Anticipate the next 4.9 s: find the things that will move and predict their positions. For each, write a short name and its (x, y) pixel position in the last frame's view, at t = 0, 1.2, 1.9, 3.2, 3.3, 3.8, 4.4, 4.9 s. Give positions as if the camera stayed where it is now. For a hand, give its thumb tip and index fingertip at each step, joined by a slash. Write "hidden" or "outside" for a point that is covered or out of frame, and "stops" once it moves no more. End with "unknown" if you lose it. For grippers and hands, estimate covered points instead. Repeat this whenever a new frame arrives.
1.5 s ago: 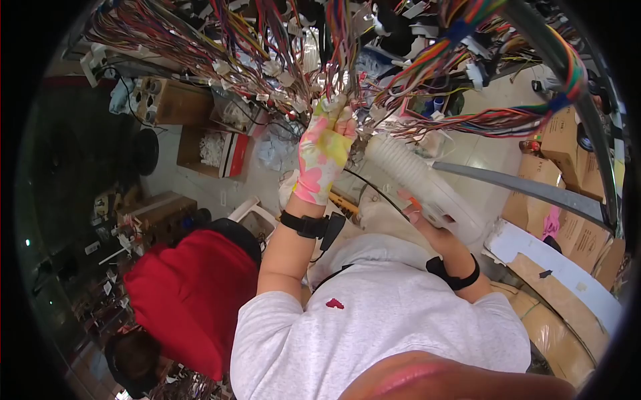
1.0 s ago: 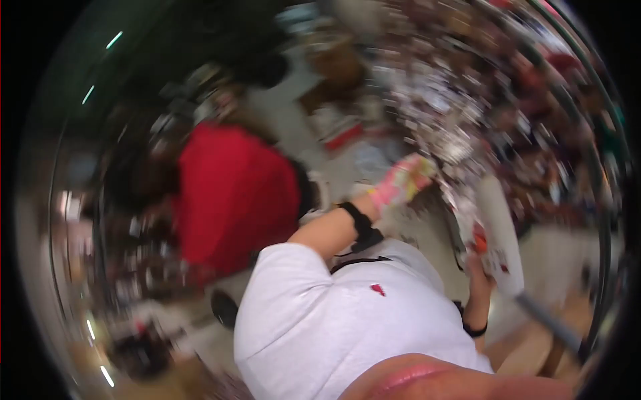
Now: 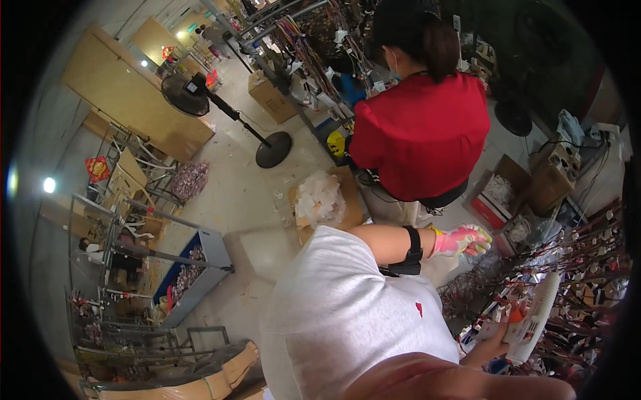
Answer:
white hot glue gun: (533, 318) (525, 350) (501, 368) (461, 392) (460, 391) (457, 394) (450, 394) (440, 387)
left hand: (485, 236)/(488, 240) (530, 283)/(520, 282) (579, 359)/(582, 347) (528, 328)/(519, 331) (521, 329)/(507, 340) (523, 350)/(512, 357) (511, 352)/(508, 357) (494, 350)/(503, 351)
right hand: (505, 317)/(516, 312) (502, 345)/(510, 341) (476, 356)/(489, 356) (453, 375)/(468, 380) (451, 377)/(465, 380) (452, 380)/(462, 382) (444, 381)/(455, 381) (428, 374)/(443, 382)

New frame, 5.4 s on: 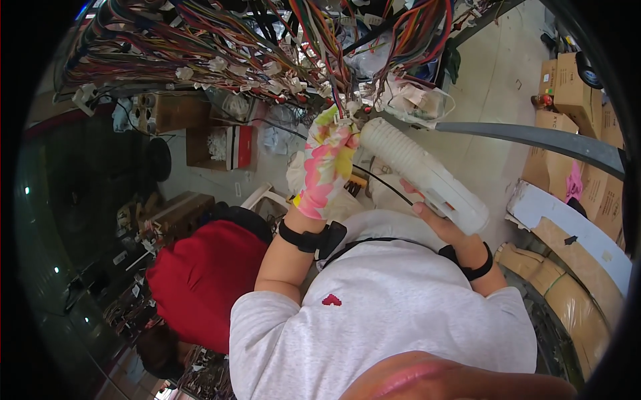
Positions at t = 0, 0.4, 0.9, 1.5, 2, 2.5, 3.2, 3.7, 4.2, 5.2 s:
left hand: (344, 129)/(335, 107) (342, 131)/(334, 107) (343, 135)/(337, 110) (341, 137)/(333, 111) (344, 139)/(333, 116) (341, 143)/(328, 122) (344, 138)/(333, 113) (345, 138)/(331, 111) (335, 128)/(334, 105) (334, 129)/(332, 108)

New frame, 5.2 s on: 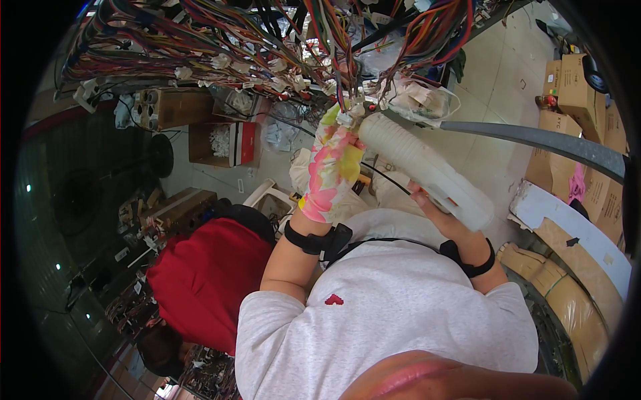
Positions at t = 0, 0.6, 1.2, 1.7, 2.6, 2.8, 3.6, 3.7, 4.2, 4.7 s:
left hand: (340, 130)/(338, 108) (333, 129)/(353, 123) (334, 127)/(354, 111) (326, 134)/(351, 105) (327, 125)/(354, 109) (323, 128)/(354, 109) (327, 128)/(354, 100) (329, 126)/(353, 102) (325, 128)/(353, 105) (321, 132)/(352, 109)

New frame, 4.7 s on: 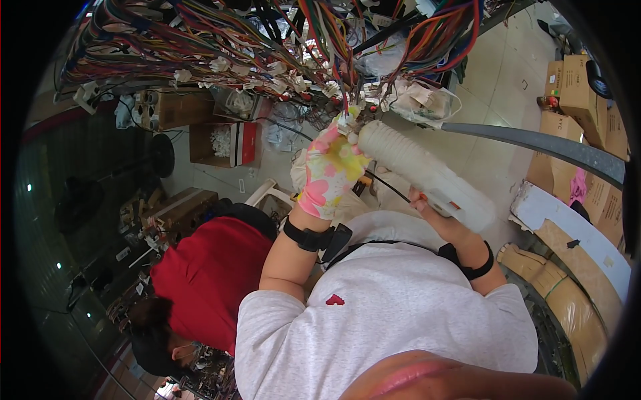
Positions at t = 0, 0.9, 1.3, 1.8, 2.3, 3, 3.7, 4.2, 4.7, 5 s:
white hot glue gun: (427, 176) (432, 172) (454, 176) (479, 196) (467, 204) (448, 193) stops
multicolored wire harness: (334, 46) (334, 44) (330, 26) (292, 22) stops
multicolored wire harness: (439, 38) (439, 38) (439, 38) (394, 15) (410, 32) (405, 47) (398, 47) stops
left hand: (321, 139)/(352, 115) (333, 123)/(350, 104) (331, 94)/(346, 83) (388, 87)/(399, 80) (396, 138)/(401, 117) (385, 139)/(386, 118) stops
right hand: (416, 203)/(416, 196) (421, 201)/(420, 191) (434, 211)/(435, 174) (455, 227)/(460, 187) (449, 232)/(453, 198) (432, 219)/(434, 192) (429, 216)/(430, 202) stops

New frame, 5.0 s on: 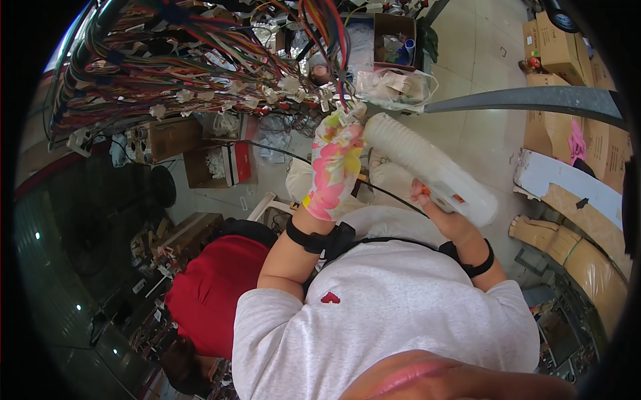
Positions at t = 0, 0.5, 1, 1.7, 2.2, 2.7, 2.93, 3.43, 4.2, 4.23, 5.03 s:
multicolored wire harness: (327, 35) (326, 35) (334, 34) (326, 37) (327, 37) (328, 36) (329, 37) (329, 36) (329, 36) (329, 36) (313, 40)
left hand: (353, 129)/(349, 110) (355, 127)/(353, 110) (343, 132)/(348, 114) (332, 127)/(353, 118) (334, 128)/(356, 113) (332, 127)/(357, 111) (333, 127)/(356, 112) (325, 132)/(357, 113) (330, 124)/(356, 109) (328, 123)/(356, 108) (324, 132)/(355, 129)

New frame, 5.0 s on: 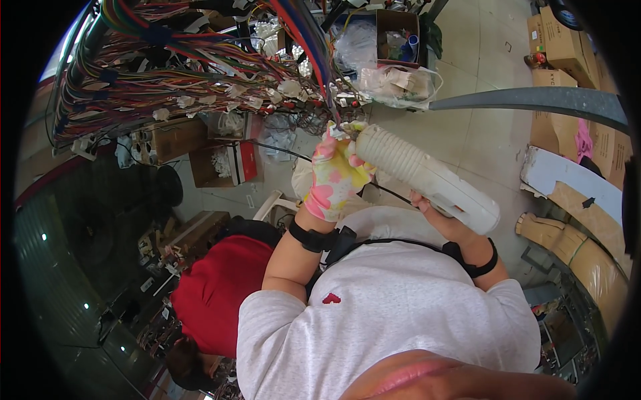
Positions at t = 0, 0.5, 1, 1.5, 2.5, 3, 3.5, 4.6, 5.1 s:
multicolored wire harness: (311, 43) (310, 43) (315, 42) (316, 42) (322, 41) (323, 41) (334, 39) (361, 37) (362, 37)
left hand: (325, 135)/(357, 132) (324, 135)/(350, 129) (324, 135)/(352, 127) (326, 133)/(351, 123) (323, 129)/(351, 117) (322, 130)/(352, 119) (333, 135)/(343, 112) (348, 134)/(344, 111) (353, 135)/(344, 108)

